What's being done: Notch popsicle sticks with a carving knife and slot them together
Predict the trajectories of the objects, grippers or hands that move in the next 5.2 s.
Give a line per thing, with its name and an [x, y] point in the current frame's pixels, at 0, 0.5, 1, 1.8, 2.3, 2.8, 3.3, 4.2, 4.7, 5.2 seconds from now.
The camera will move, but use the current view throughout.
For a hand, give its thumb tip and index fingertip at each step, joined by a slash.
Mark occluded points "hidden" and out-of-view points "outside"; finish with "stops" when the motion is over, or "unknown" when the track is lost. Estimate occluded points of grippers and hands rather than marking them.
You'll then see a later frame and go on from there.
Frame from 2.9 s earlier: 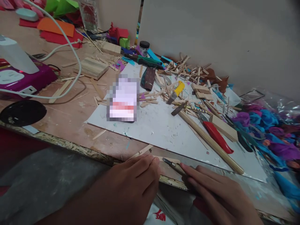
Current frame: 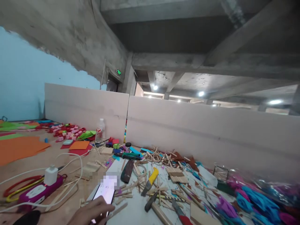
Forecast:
notched popsicle stick: hidden [116, 204] [112, 206] [116, 215] [118, 216] [118, 212] [122, 219] [119, 218] outside outside
notched popsicle stick: hidden hidden outside outside outside outside outside outside [153, 217] [153, 224]

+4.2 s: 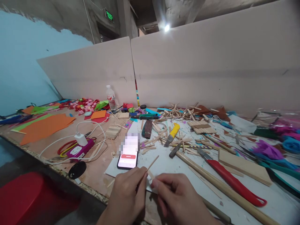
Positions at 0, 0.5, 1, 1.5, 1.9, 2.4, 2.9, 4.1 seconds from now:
wood-handled carving knife: [211, 207] [211, 207] [212, 209] [212, 202] [211, 194] [212, 198] [211, 203] [213, 216]
notched popsicle stick: [149, 168] [162, 209] [168, 211] [168, 212] [167, 212] stops
notched popsicle stick: [152, 176] [181, 164] [182, 168] stops
left hand: [152, 176]/[156, 186] [165, 203]/[171, 212] outside outside outside outside outside outside
right hand: [158, 184]/[166, 213] [203, 178]/[196, 174] [201, 204]/[203, 205] unknown

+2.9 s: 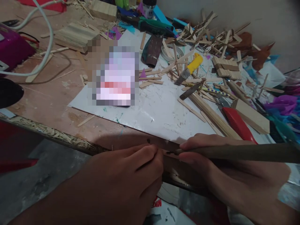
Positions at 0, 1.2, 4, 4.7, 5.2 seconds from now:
wood-handled carving knife: [234, 152] [232, 164] [220, 200] [214, 205] [216, 214]
left hand: [166, 186]/[171, 177] [165, 185]/[171, 176] [165, 183]/[169, 182] [165, 181]/[172, 176] [166, 178]/[171, 171]
right hand: [187, 154]/[191, 158] [179, 159]/[180, 155] [191, 180]/[189, 176] [185, 172]/[180, 177] [185, 176]/[178, 183]

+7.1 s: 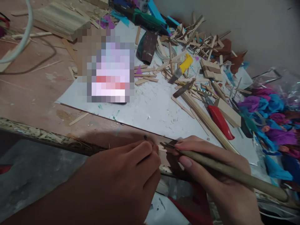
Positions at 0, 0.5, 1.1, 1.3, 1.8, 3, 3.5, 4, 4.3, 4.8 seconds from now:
wood-handled carving knife: [224, 170] [210, 135] [211, 138] [209, 137] [208, 138] [213, 139] [260, 155] [230, 166] [219, 164] [206, 121]
left hand: [162, 176]/[167, 169] [162, 172]/[168, 168] [163, 173]/[162, 177] [162, 175]/[166, 173] [162, 173]/[162, 173] [168, 177]/[167, 170] [155, 149]/[170, 154] [143, 151]/[156, 161] [143, 151]/[156, 161] [145, 147]/[156, 158]
right hand: [187, 157]/[184, 153] [181, 138]/[180, 148] [177, 138]/[179, 148] [176, 137]/[181, 150] [179, 136]/[179, 149] [181, 142]/[182, 150] [212, 142]/[212, 150] [189, 153]/[187, 150] [181, 153]/[181, 149] [180, 140]/[174, 146]

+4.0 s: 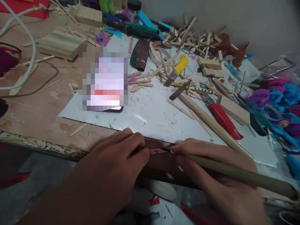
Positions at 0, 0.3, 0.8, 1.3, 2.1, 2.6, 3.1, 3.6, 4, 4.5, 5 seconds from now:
wood-handled carving knife: [227, 171] [216, 168] [197, 125] [194, 123] [207, 138] [207, 138] [218, 164] [214, 169] [230, 170] [209, 201] [203, 201]
left hand: [140, 158]/[154, 166] [140, 157]/[154, 167] [142, 153]/[154, 164] [144, 153]/[154, 165] [146, 152]/[156, 157] [147, 150]/[155, 159] [137, 155]/[160, 156] [139, 154]/[158, 156] [145, 157]/[162, 160] [147, 157]/[160, 163] [147, 158]/[160, 165]
right hand: [187, 157]/[182, 155] [179, 158]/[178, 154] [173, 145]/[169, 151] [166, 144]/[164, 152] [173, 156]/[169, 160] [172, 156]/[166, 161] [186, 161]/[180, 149] [181, 158]/[175, 159] [197, 159]/[195, 160] [195, 183]/[187, 176] [187, 189]/[181, 181]

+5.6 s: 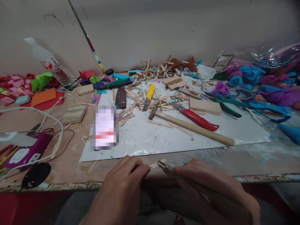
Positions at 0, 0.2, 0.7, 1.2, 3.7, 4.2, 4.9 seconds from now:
wood-handled carving knife: [199, 189] [211, 185] [193, 179] [204, 169] hidden hidden [189, 168]
notched popsicle stick: [154, 166] [158, 161] [161, 162] [162, 166] [162, 165] [162, 164] [161, 170]
left hand: [144, 179]/[160, 179] [154, 176]/[169, 174] [169, 190]/[182, 194] [158, 165]/[166, 164] [167, 185]/[168, 171] [169, 185]/[169, 171] [174, 194]/[173, 184]
right hand: [195, 185]/[187, 178] [206, 185]/[205, 174] [185, 173]/[171, 160] [207, 179]/[193, 160] unknown

